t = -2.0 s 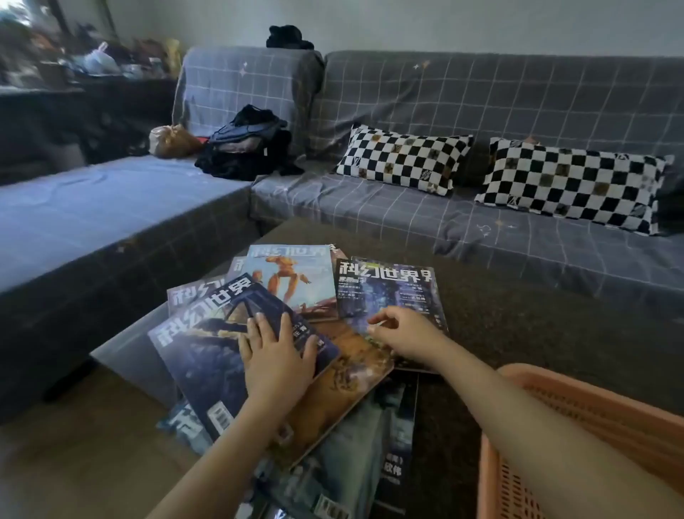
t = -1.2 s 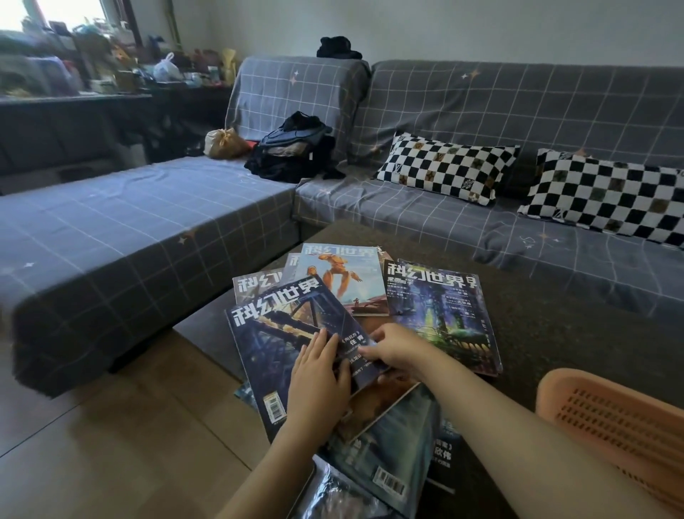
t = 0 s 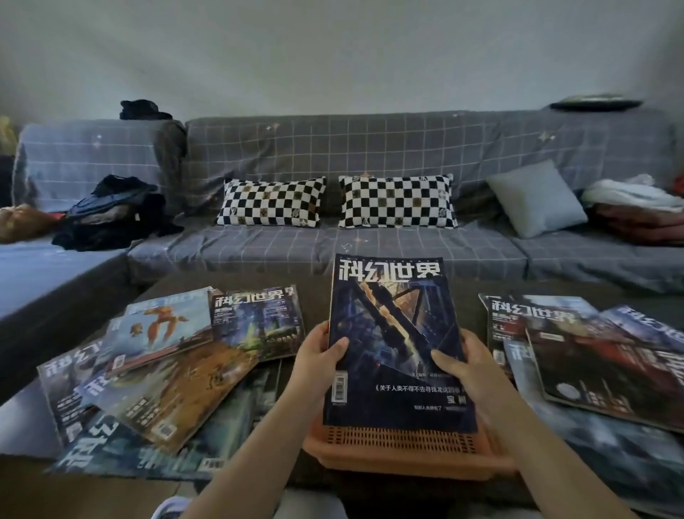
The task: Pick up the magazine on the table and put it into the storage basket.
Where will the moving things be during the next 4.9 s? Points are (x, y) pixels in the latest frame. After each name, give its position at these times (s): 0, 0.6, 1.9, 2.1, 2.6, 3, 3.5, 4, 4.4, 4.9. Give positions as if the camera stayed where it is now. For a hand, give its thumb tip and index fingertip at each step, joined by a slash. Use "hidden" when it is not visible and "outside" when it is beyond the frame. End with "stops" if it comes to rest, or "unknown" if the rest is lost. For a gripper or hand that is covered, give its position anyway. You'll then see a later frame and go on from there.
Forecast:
dark navy magazine with golden diagonal structure: (394, 340) (404, 373) (409, 363) (409, 363) (409, 363) (409, 363) (409, 363) (409, 363) hidden hidden
magazine with orange desert cover: (171, 387) (171, 387) (171, 387) (171, 387) (180, 386) (182, 379) (205, 408) (291, 369) (386, 354) (404, 362)
left hand: (343, 339)/(344, 326) (355, 367)/(354, 362) (228, 368)/(222, 353) (193, 390)/(184, 377) (157, 406)/(133, 400) (159, 396)/(152, 406) (151, 461)/(148, 443) (228, 442)/(230, 400) (340, 376)/(338, 349) (370, 375)/(360, 353)
right hand: (428, 353)/(429, 333) (441, 377)/(448, 375) (264, 361)/(264, 345) (225, 378)/(226, 365) (211, 385)/(245, 379) (199, 379)/(209, 380) (232, 412)/(248, 398) (330, 410)/(333, 396) (425, 385)/(437, 357) (443, 387)/(454, 372)

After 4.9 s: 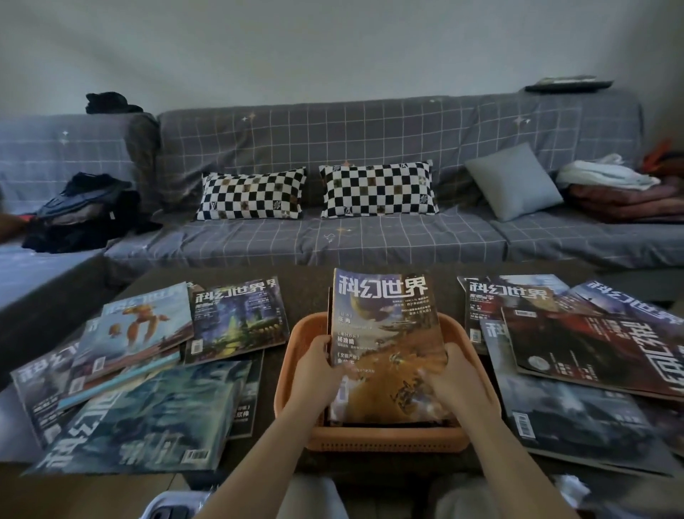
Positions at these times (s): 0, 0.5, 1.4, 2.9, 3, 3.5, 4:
magazine with orange desert cover: (387, 346) (383, 356) (384, 354) (418, 334) stops
light blue magazine with orange robot: (139, 326) (139, 326) (139, 326) (147, 327) (148, 330) (180, 299) (344, 290)
left hand: (350, 359)/(340, 339) (338, 366)/(334, 368) (333, 346)/(319, 320) (120, 348)/(112, 356) (120, 352)/(111, 355) (118, 351)/(117, 344) (294, 329)/(280, 304)
right hand: (420, 367)/(431, 352) (415, 381)/(420, 374) (410, 346)/(419, 327) (187, 331)/(198, 329) (192, 336)/(199, 332) (221, 323)/(239, 295) (382, 316)/(395, 291)

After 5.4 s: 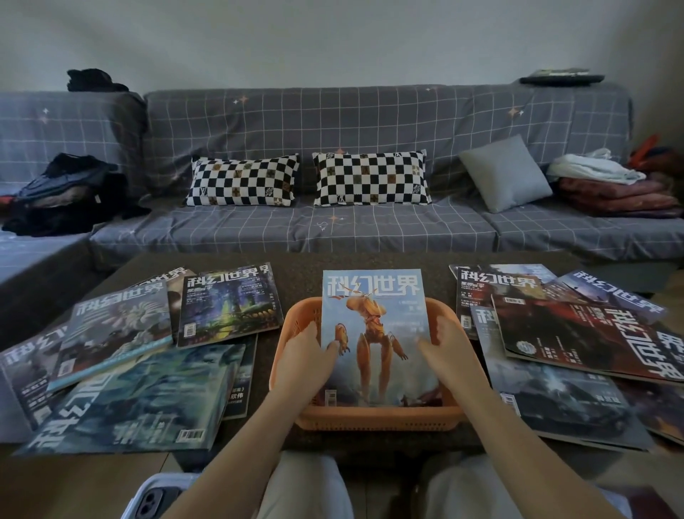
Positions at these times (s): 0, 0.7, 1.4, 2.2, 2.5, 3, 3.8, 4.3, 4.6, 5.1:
magazine with purple and green forest cover: (226, 299) (226, 299) (231, 305) (268, 265) (352, 291) (385, 330) (379, 339) (379, 337) (381, 322) (381, 322)
left hand: (333, 336)/(326, 330) (223, 296)/(219, 290) (202, 311)/(198, 317) (210, 291)/(206, 276) (300, 302)/(296, 287) (339, 331)/(328, 315) (331, 334)/(338, 348) (331, 331)/(335, 343) (310, 301)/(305, 284) (229, 307)/(228, 302)
right hand: (414, 334)/(424, 315) (252, 294)/(256, 282) (244, 301)/(262, 308) (306, 270)/(317, 261) (387, 292)/(399, 280) (420, 329)/(421, 310) (417, 344)/(413, 350) (413, 337)/(412, 336) (378, 300)/(380, 286) (256, 292)/(254, 278)

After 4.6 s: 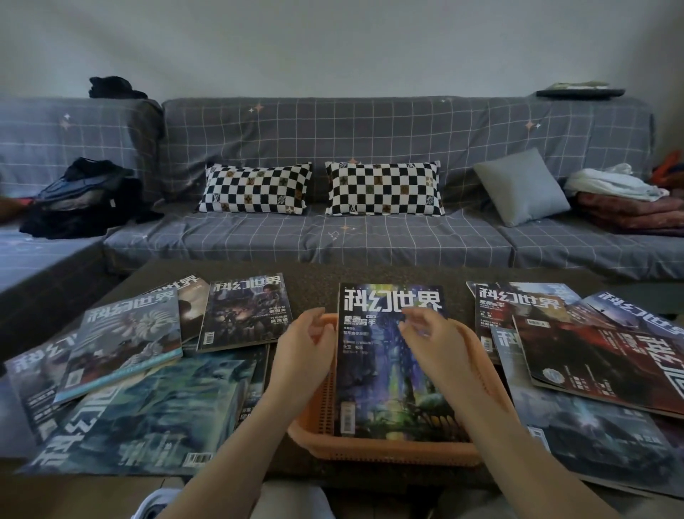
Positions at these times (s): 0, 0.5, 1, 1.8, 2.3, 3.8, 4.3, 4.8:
dark magazine with armored figures cover: (245, 311) (245, 311) (251, 311) (241, 264) (363, 298) (401, 359) (393, 351) (393, 351)
left hand: (328, 321)/(322, 302) (242, 321)/(240, 316) (227, 321)/(219, 320) (196, 299)/(179, 281) (309, 324)/(300, 308) (348, 356)/(350, 355) (271, 343)/(263, 322) (155, 357)/(154, 348)
right hand: (399, 322)/(401, 307) (271, 308)/(268, 292) (271, 321)/(283, 317) (277, 278)/(286, 274) (399, 311)/(412, 298) (433, 354)/(439, 332) (320, 338)/(324, 316) (200, 342)/(203, 333)

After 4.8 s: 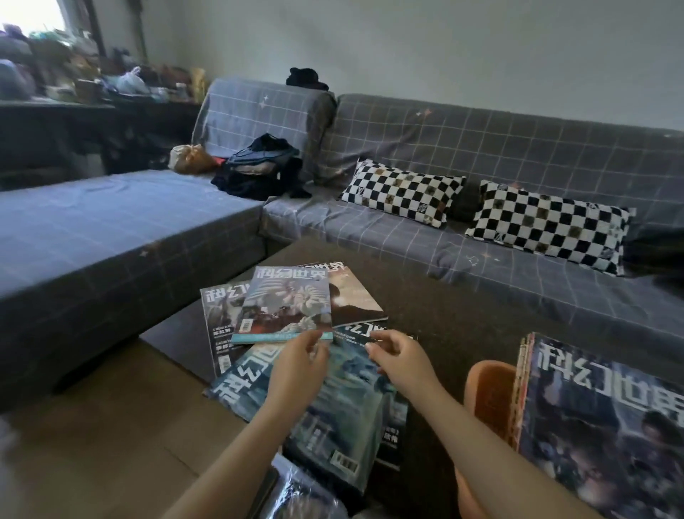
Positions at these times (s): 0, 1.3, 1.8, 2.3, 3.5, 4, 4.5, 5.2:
magazine with white shell shapes and turquoise stripe: (286, 303) (337, 320) (517, 342) (608, 450) (590, 455) (600, 445) stops
magazine with teal cliff landscape: (315, 405) (315, 405) (315, 405) (315, 405) (315, 405) (315, 405) (315, 405) (300, 421)
left hand: (324, 339)/(320, 328) (293, 346)/(291, 337) (451, 388)/(450, 369) (571, 471)/(554, 432) (556, 447)/(539, 424) (432, 393)/(420, 363) (310, 385)/(300, 368) (269, 422)/(227, 395)
right hand: (367, 341)/(368, 331) (383, 361)/(382, 353) (570, 400)/(574, 368) (683, 509)/outside outside (517, 422)/(521, 396) (362, 393)/(377, 369) (331, 409)/(374, 377)

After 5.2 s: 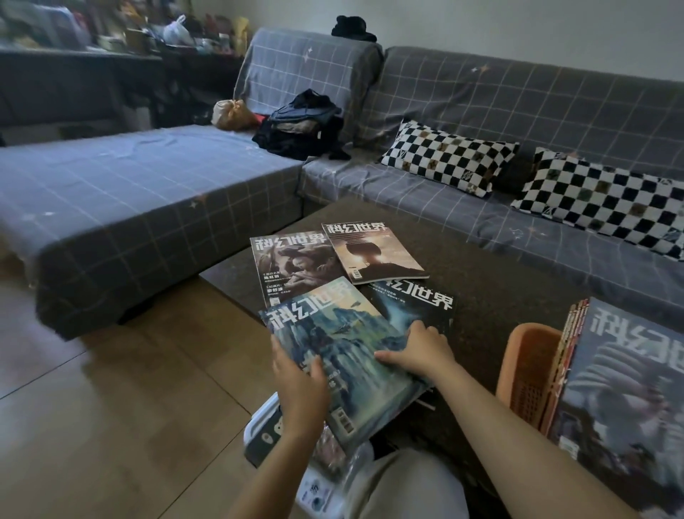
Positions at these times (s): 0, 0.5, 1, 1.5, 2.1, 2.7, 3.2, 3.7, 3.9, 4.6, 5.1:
magazine with teal cliff landscape: (344, 358) (343, 369) (444, 331) (643, 403) (640, 419) (625, 419) (637, 388) stops
sepia magazine with dark round silhouette: (371, 250) (371, 250) (371, 250) (371, 250) (371, 250) (371, 250) (371, 250) (371, 250) (371, 250) (374, 254) (404, 257)
left hand: (316, 357)/(280, 330) (322, 365)/(295, 324) (408, 326)/(372, 261) (593, 376)/(583, 317) (617, 395)/(603, 351) (599, 385)/(611, 398) (568, 344)/(548, 311) (412, 278)/(401, 266) (385, 275)/(372, 266) (365, 264)/(354, 265) (370, 286)/(364, 279)
right hand: (371, 352)/(411, 330) (377, 371)/(397, 364) (509, 345)/(519, 336) outside outside outside (650, 378)/(657, 356) (462, 286)/(460, 276) (432, 278)/(433, 270) (407, 273)/(421, 272) (441, 276)/(446, 277)

